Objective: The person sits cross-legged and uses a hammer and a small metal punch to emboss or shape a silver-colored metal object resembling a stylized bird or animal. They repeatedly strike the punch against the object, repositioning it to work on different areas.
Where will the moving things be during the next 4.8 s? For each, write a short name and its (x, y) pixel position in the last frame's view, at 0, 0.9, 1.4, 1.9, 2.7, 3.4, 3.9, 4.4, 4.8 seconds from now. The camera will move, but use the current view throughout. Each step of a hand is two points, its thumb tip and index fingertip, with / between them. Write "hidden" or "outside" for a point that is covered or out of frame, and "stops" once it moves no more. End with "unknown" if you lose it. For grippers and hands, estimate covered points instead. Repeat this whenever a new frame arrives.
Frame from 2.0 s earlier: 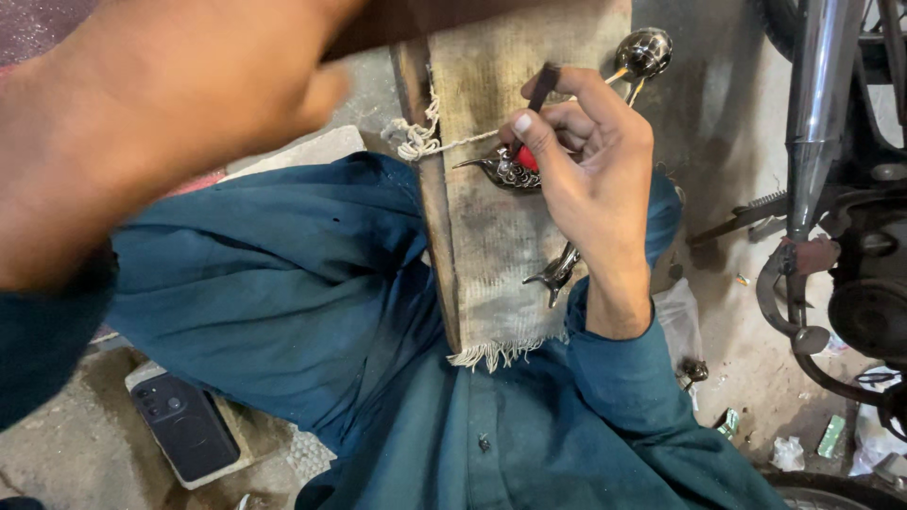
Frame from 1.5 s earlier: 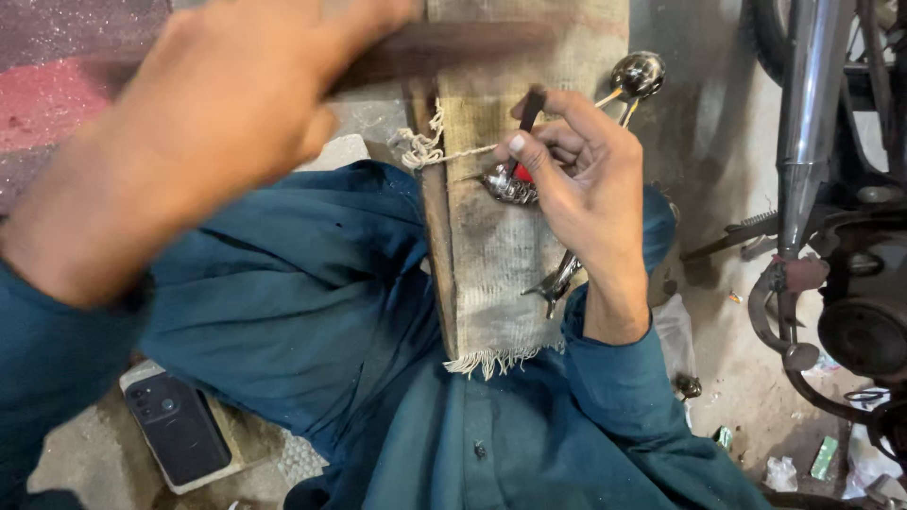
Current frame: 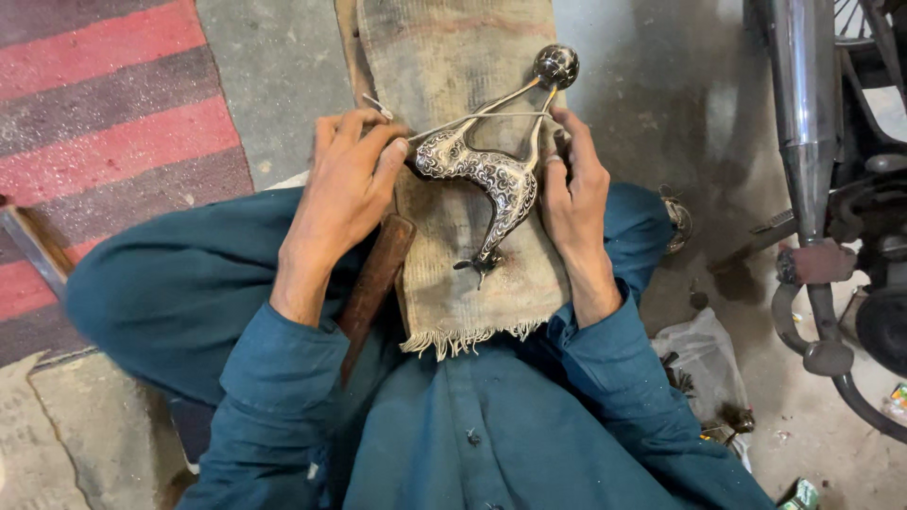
dark wooden mallet stick: (368, 295) (368, 295) (368, 295) (368, 295) (368, 295) (368, 295) (368, 295) (317, 260) (267, 267)
small metal punch: (561, 142) (517, 286) (507, 308) (495, 294) (486, 259) (503, 198) (474, 168) (450, 35) (409, 13)
engraved metal deer figurine: (482, 167) (451, 176) (448, 130) (348, 105) (483, 117) (481, 105) (449, 95) (400, 46) (383, 48)
knotted white string: (453, 123) (433, 244) (438, 273) (412, 263) (414, 247) (432, 190) (408, 166) (392, 167) (392, 167)
left hand: (400, 150)/(401, 134) (406, 207)/(399, 176) (465, 150)/(455, 20) (306, 55)/outside (436, 53)/(450, 22) (468, 233)/(450, 172) (398, 204)/(381, 136) (307, 282)/(293, 242) (257, 270)/(265, 251)
right hand: (557, 158)/(560, 111) (504, 286)/(498, 267) (482, 304)/(487, 294) (459, 293)/(483, 292) (448, 252)/(480, 253) (470, 205)/(478, 159) (446, 147)/(445, 141) (441, 36)/(449, 18) (397, 19)/outside

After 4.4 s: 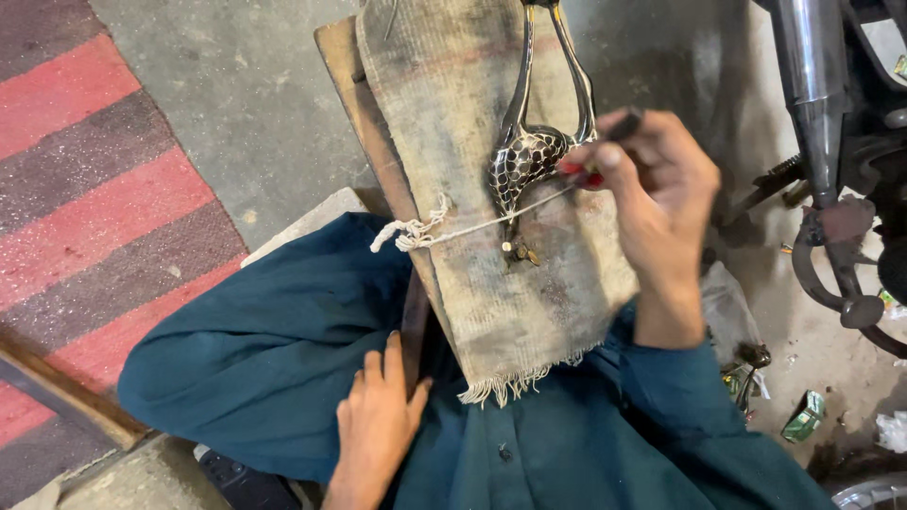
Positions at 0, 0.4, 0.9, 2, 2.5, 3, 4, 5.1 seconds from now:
dark wooden mallet stick: (411, 340) (355, 352) (253, 202) (234, 69) (175, 48) (114, 26) outside hidden
small metal punch: (609, 137) (549, 112) (520, 115) (516, 102) (511, 98) (508, 98) (516, 95) (516, 88)
engraved metal deer figurine: (541, 150) (518, 153) (504, 166) (504, 161) (498, 155) (495, 152) (504, 151) (502, 148)
left hand: (421, 375)/(393, 336) (361, 371)/(354, 343) (329, 269)/(278, 219) (341, 100)/(369, 1) unknown
right hand: (600, 140)/(605, 117) (535, 120)/(548, 95) (508, 122)/(517, 94) (504, 114)/(516, 74) (494, 106)/(507, 74) (497, 107)/(508, 69) (503, 108)/(512, 72) (502, 100)/(508, 71)

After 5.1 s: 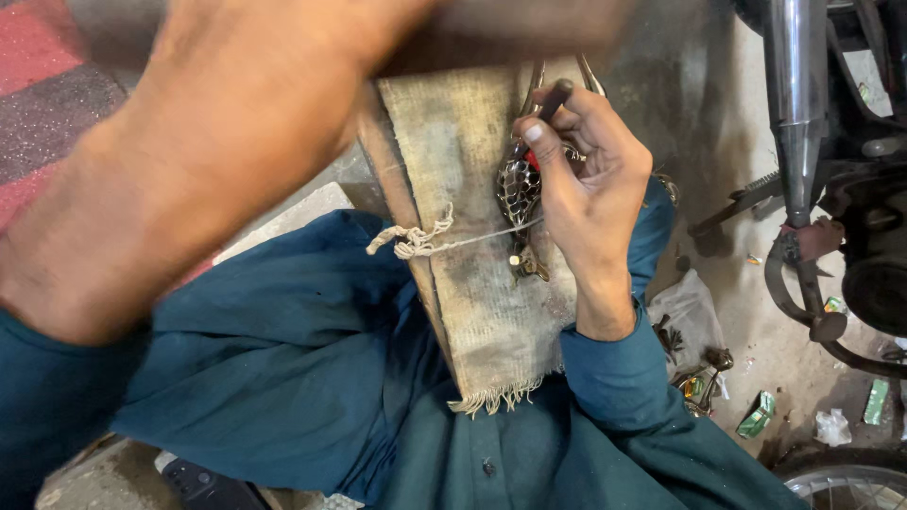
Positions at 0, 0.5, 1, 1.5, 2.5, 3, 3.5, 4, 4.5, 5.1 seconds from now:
dark wooden mallet stick: hidden (382, 82) (375, 137) (320, 158) (375, 125) (314, 115) (362, 102) (381, 85) (379, 149) (405, 194)
small metal punch: (546, 113) (546, 126) (529, 149) (528, 154) (525, 144) (527, 143) (538, 134) (524, 131) (540, 156) (544, 180)
engraved metal deer figurine: (526, 174) (521, 181) (511, 197) (510, 198) (508, 195) (512, 194) (517, 188) (512, 191) (515, 197) (524, 212)
right hand: (529, 125)/(539, 95) (534, 135)/(540, 109) (517, 156)/(532, 126) (513, 158)/(533, 128) (509, 156)/(528, 118) (511, 155)/(526, 132) (519, 149)/(534, 117) (507, 148)/(519, 120) (526, 165)/(533, 137) (530, 186)/(542, 157)

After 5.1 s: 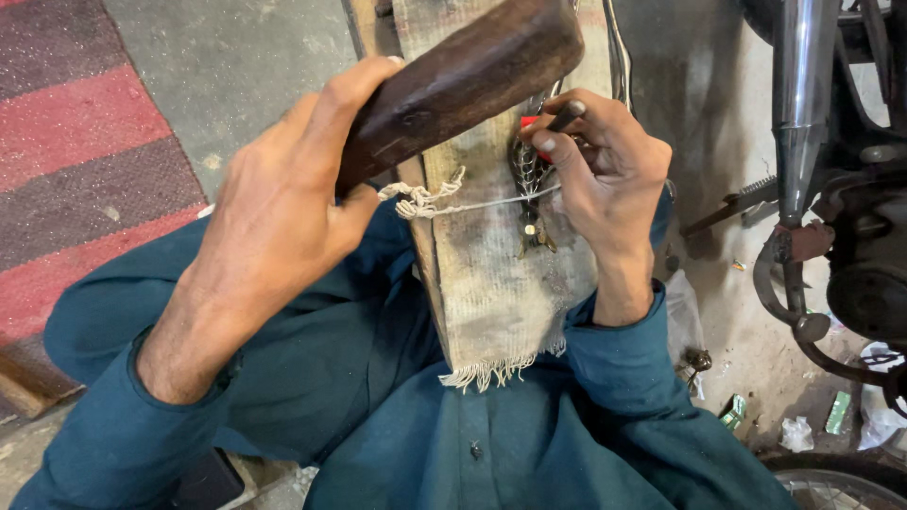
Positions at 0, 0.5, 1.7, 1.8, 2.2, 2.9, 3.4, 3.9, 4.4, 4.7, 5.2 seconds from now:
dark wooden mallet stick: (418, 106) (364, 112) (360, 82) (426, 59) (431, 56) (424, 43) (351, 60) (390, 117) (444, 180) (470, 185) (406, 206)
small metal punch: (560, 122) hidden (554, 121) (556, 115) (554, 116) (562, 104) (544, 107) (577, 145) (577, 165) (577, 170) hidden
engraved metal deer figurine: (536, 157) (535, 162) (540, 158) (541, 158) (541, 158) (542, 154) (536, 156) (547, 176) (555, 197) (555, 201) (555, 206)
left hand: (365, 182)/(387, 59) (357, 128)/(421, 33) (337, 88)/(418, 11) (336, 92)/(417, 12) (335, 89)/(422, 4) (366, 106)/outside (334, 83)/outside (363, 192)/(351, 92) (391, 234)/(410, 165) (374, 214)/(450, 169) (383, 218)/(441, 167)
right hand: (545, 128)/(560, 97) (544, 130)/(558, 105) (537, 129)/(546, 105) (540, 128)/(548, 102) (538, 128)/(545, 103) (546, 117)/(557, 86) (530, 120)/(539, 94) (561, 154)/(569, 125) (562, 170)/(576, 148) (560, 172)/(572, 163) (563, 172)/(576, 156)

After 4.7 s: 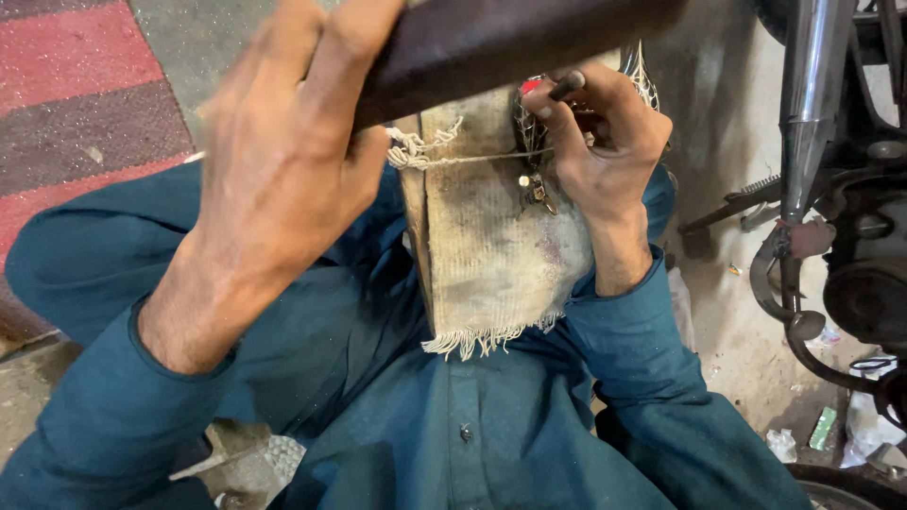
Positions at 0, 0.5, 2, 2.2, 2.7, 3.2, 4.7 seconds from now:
dark wooden mallet stick: (432, 54) (362, 82) (419, 51) (426, 44) (453, 41) (360, 32) (475, 191)
small metal punch: (561, 89) hidden hidden hidden (573, 78) (561, 76) (597, 126)
engraved metal deer figurine: (536, 125) (536, 130) (541, 127) (543, 128) (545, 125) (544, 122) (587, 157)
left hand: (327, 93)/(402, 7) (339, 105)/(399, 23) (345, 103)/(380, 10) (347, 94)/(387, 1) (385, 103)/outside (336, 43)/outside (445, 256)/(439, 199)
right hand: (543, 92)/(557, 79) (547, 92)/(561, 70) (551, 94)/(551, 85) (554, 96)/(554, 87) (559, 88)/(572, 62) (550, 87)/(562, 50) (591, 129)/(599, 112)

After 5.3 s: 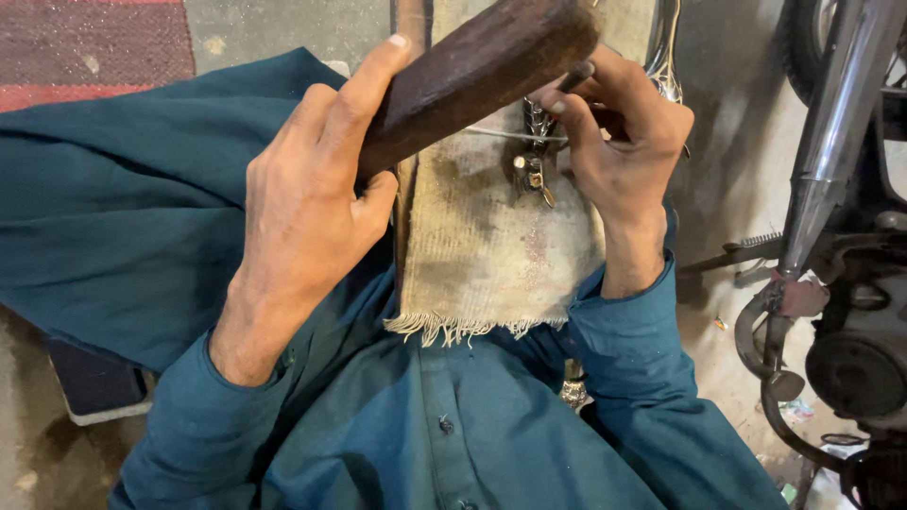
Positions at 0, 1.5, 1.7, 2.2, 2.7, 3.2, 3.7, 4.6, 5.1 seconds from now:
dark wooden mallet stick: (432, 96) (380, 103) (384, 99) (442, 58) (392, 40) outside outside (403, 223) (430, 263)
small metal punch: (571, 81) hidden hidden (580, 81) (580, 67) (580, 53) (577, 48) (641, 170) (647, 170)
engraved metal deer figurine: (544, 116) (552, 120) (552, 121) (554, 119) (553, 110) (550, 93) (553, 91) (620, 79) (634, 98)
knotted white string: (485, 132) (485, 132) (485, 132) (485, 132) (485, 132) (485, 132) (485, 132) (485, 132) (538, 119)
left hand: (376, 166)/(386, 61) (350, 103)/(418, 44) (358, 100)/(427, 33) (366, 85)/(426, 4) (358, 68)/outside (365, 63)/outside (333, 20)/outside (391, 259)/(391, 170) (546, 141)/(595, 87)
right hand: (552, 87)/(571, 53) (565, 90)/(577, 73) (569, 93)/(575, 75) (567, 89)/(573, 69) (573, 79)/(574, 64) (570, 59)/(572, 40) (563, 58)/(570, 35) (635, 175)/(642, 141) (619, 178)/(619, 139)

